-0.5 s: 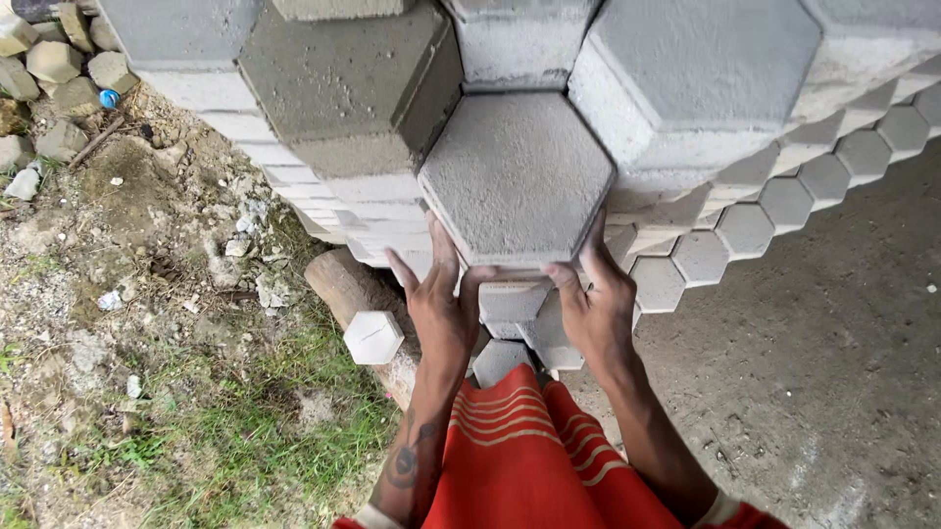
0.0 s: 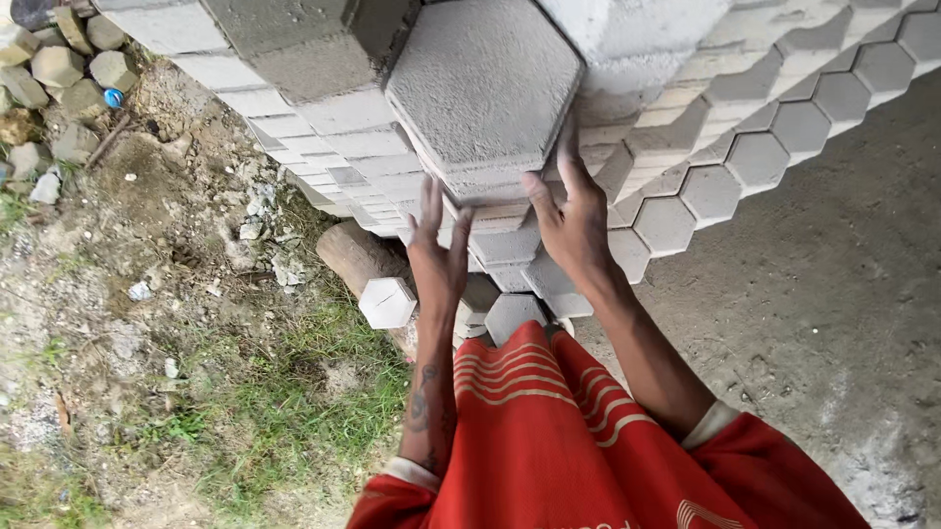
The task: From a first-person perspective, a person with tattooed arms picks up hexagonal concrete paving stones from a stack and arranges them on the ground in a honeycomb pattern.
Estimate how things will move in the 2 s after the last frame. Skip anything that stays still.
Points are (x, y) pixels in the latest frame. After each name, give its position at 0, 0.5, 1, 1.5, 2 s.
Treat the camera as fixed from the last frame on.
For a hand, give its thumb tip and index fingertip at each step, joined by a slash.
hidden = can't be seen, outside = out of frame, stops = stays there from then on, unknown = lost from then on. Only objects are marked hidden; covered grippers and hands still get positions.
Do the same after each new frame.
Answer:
left hand: (476, 217)/(437, 181) (518, 300)/(501, 286) (544, 294)/(536, 295) (547, 269)/(539, 269) (558, 276)/(540, 270)
right hand: (532, 176)/(564, 123) (567, 296)/(557, 286) (599, 266)/(605, 258) (590, 254)/(587, 263) (598, 262)/(597, 256)

